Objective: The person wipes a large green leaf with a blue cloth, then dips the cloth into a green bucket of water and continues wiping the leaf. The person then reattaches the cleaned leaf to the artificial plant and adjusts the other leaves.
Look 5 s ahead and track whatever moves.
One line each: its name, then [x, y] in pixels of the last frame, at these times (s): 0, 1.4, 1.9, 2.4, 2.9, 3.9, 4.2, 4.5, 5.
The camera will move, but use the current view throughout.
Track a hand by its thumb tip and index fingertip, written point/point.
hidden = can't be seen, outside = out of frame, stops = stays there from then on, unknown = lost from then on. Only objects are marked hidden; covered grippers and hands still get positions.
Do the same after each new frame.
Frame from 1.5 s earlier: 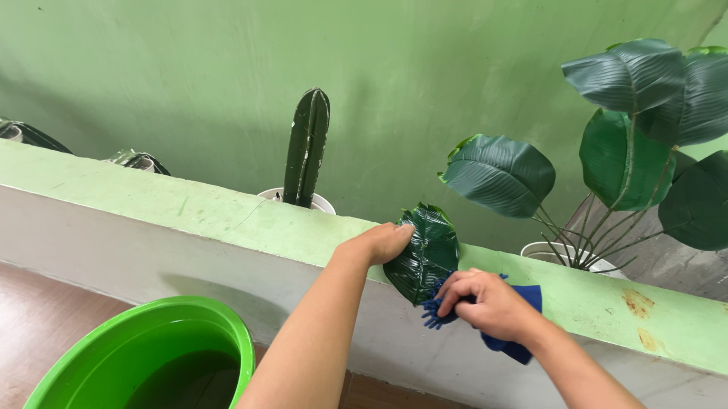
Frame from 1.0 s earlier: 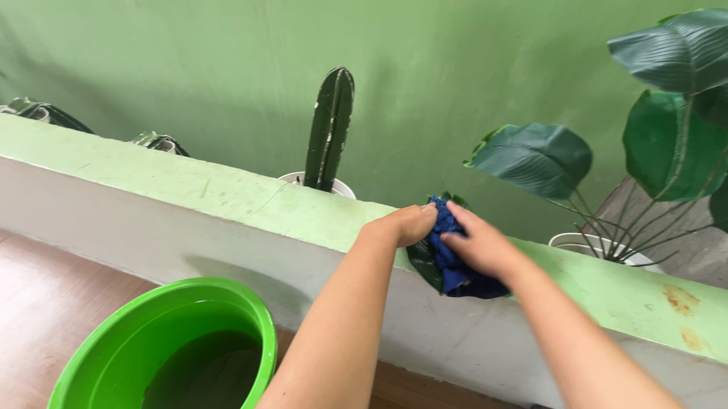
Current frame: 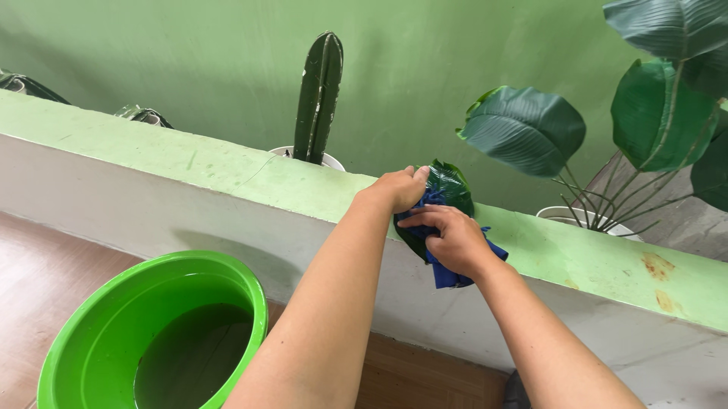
large glossy green artificial leaf: [438, 208] [435, 210] [432, 226] [436, 212] [434, 217] [425, 231] [428, 227] stops
blue cloth: [450, 244] [475, 290] [488, 232] [456, 248] [453, 226] [454, 222] [460, 221] [464, 223] [467, 223]
left hand: [423, 169]/[410, 169] [396, 214]/[419, 161] [405, 232]/[394, 184] [406, 234]/[400, 162] [399, 229]/[412, 160] [399, 233]/[414, 178] [402, 233]/[396, 216] [401, 233]/[395, 216] [405, 233]/[397, 209]
right hand: [438, 241]/[404, 226] [476, 273]/[446, 275] [495, 205]/[468, 193] [426, 228]/[405, 212] [415, 209]/[404, 200] [427, 194]/[420, 177] [440, 189]/[432, 171] [444, 196]/[439, 176] [450, 201]/[443, 179]

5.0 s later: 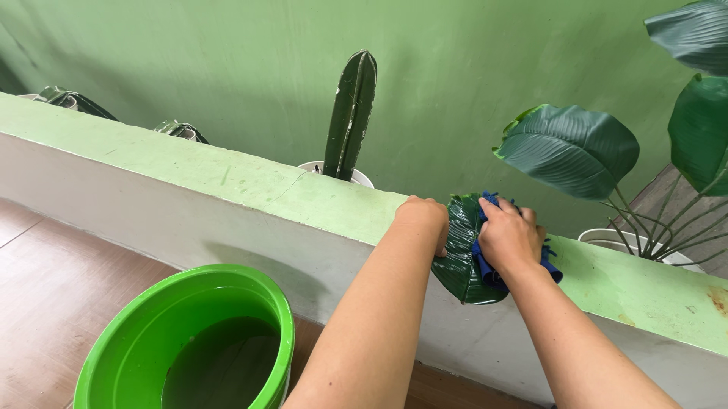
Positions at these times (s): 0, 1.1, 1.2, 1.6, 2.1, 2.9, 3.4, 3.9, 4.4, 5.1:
large glossy green artificial leaf: [468, 249] [473, 245] [473, 247] [475, 249] [481, 262] [393, 202] [297, 201] [230, 218] [181, 236] [185, 254]
blue cloth: [508, 248] [549, 264] [556, 267] [559, 269] [577, 282] [506, 288] [328, 297] [257, 305] [196, 337] [220, 352]
left hand: [443, 258]/[433, 232] [441, 256]/[442, 221] [442, 257]/[442, 217] [443, 243]/[448, 209] [470, 271]/[434, 235] [390, 208]/[381, 194] [291, 202]/[284, 191] [225, 221]/[219, 212] [176, 241]/[169, 234] [182, 257]/[175, 251]
right hand: [490, 224]/[482, 201] [525, 241]/[505, 216] [530, 246]/[510, 221] [548, 244]/[556, 205] [584, 255]/[578, 222] [510, 238]/[481, 220] [375, 254]/[341, 246] [316, 263]/[280, 257] [258, 283]/[225, 278] [278, 308]/[260, 288]

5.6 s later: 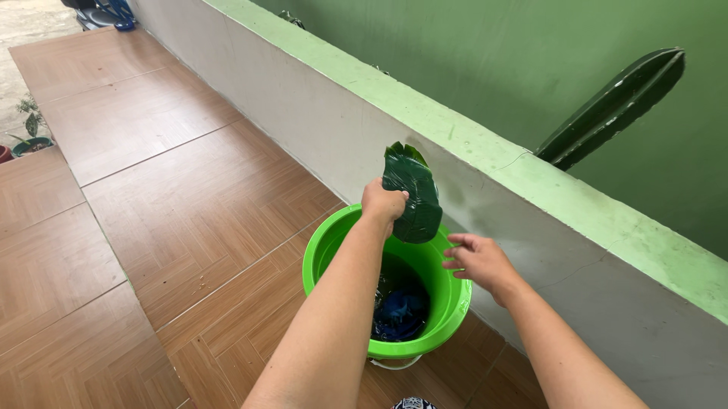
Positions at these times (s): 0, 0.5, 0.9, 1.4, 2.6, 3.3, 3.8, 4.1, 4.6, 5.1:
large glossy green artificial leaf: [412, 193] [448, 190] [491, 179] [566, 186] outside outside outside outside outside outside
left hand: [408, 194]/[400, 187] [440, 184]/[432, 177] [478, 173]/[474, 165] [573, 178]/[551, 163] outside outside outside outside outside outside
right hand: [454, 249]/[449, 237] [460, 228]/[477, 215] [492, 225]/[497, 219] [561, 247]/[561, 243] outside outside outside outside outside outside

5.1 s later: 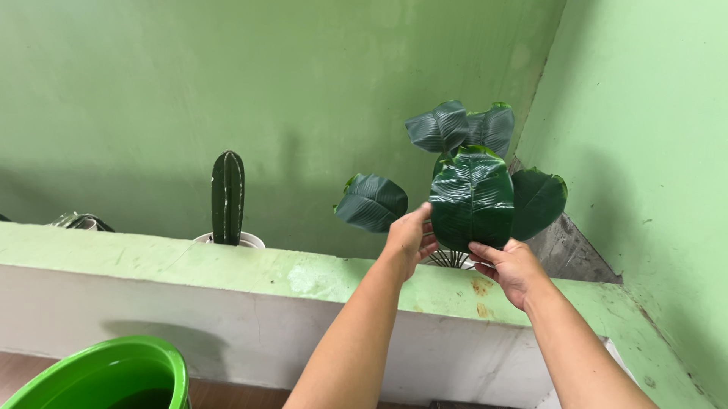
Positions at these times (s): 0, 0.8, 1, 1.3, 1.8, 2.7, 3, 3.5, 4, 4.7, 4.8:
large glossy green artificial leaf: [472, 201] [485, 183] [485, 179] [489, 181] [493, 185] [497, 182] [499, 179] [504, 177] [506, 175] [563, 181] [568, 183]
left hand: [426, 207]/[435, 214] [443, 245]/[451, 242] [446, 247]/[452, 243] [451, 247]/[434, 241] [457, 244]/[439, 236] [463, 240]/[464, 224] [463, 247]/[469, 233] [462, 249]/[469, 238] [462, 228]/[455, 222] [485, 225]/[487, 218] [500, 228]/[499, 226]
right hand: [472, 245]/[473, 242] [484, 225]/[483, 225] [484, 221]/[483, 221] [489, 224]/[487, 222] [492, 226]/[491, 225] [494, 222]/[493, 220] [495, 219]/[494, 218] [497, 218]/[497, 218] [499, 216]/[500, 216] [542, 215]/[547, 216] [547, 215]/[551, 217]

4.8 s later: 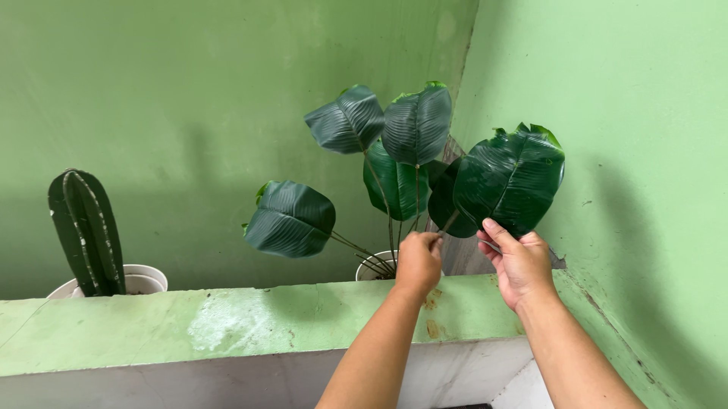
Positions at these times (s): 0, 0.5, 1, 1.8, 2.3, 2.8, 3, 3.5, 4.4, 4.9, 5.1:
large glossy green artificial leaf: [508, 183] [548, 183] [528, 187] [511, 177] [499, 168] [491, 162] [495, 157] [476, 164] [457, 168] [453, 159] [459, 165]
left hand: [439, 239]/[438, 236] [468, 269]/[460, 269] [469, 282]/[458, 276] [442, 236]/[439, 238] [414, 223]/[416, 209] [420, 209]/[420, 204] stops
right hand: [489, 223]/[493, 224] [518, 221]/[522, 218] [506, 228]/[508, 228] [492, 217]/[494, 218] [481, 212]/[481, 211] [473, 203]/[474, 203] [476, 198]/[476, 197] [458, 197]/[458, 198] [440, 194]/[447, 198] [437, 196]/[442, 200] [442, 194]/[450, 198]

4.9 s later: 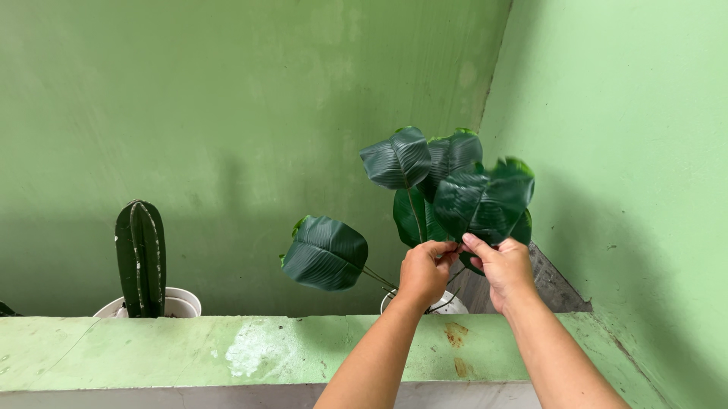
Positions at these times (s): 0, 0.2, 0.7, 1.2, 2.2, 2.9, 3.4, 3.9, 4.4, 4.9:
large glossy green artificial leaf: [483, 203] [489, 210] [486, 220] [481, 218] [477, 200] [471, 202] [461, 194] [451, 191] [458, 192] [442, 195]
left hand: [453, 254]/[456, 246] [454, 253]/[457, 246] [457, 254]/[461, 247] [456, 254]/[460, 246] [452, 250]/[452, 245] [453, 252]/[454, 248] [439, 252]/[438, 249] [431, 252]/[434, 249] stops
right hand: [468, 237]/[473, 242] [473, 236]/[480, 240] [476, 235]/[471, 236] [476, 236]/[471, 236] [461, 237]/[469, 246] [454, 242]/[457, 248] [446, 240]/[453, 248] [437, 236]/[443, 249] [437, 240]/[439, 245] [436, 244]/[436, 249]

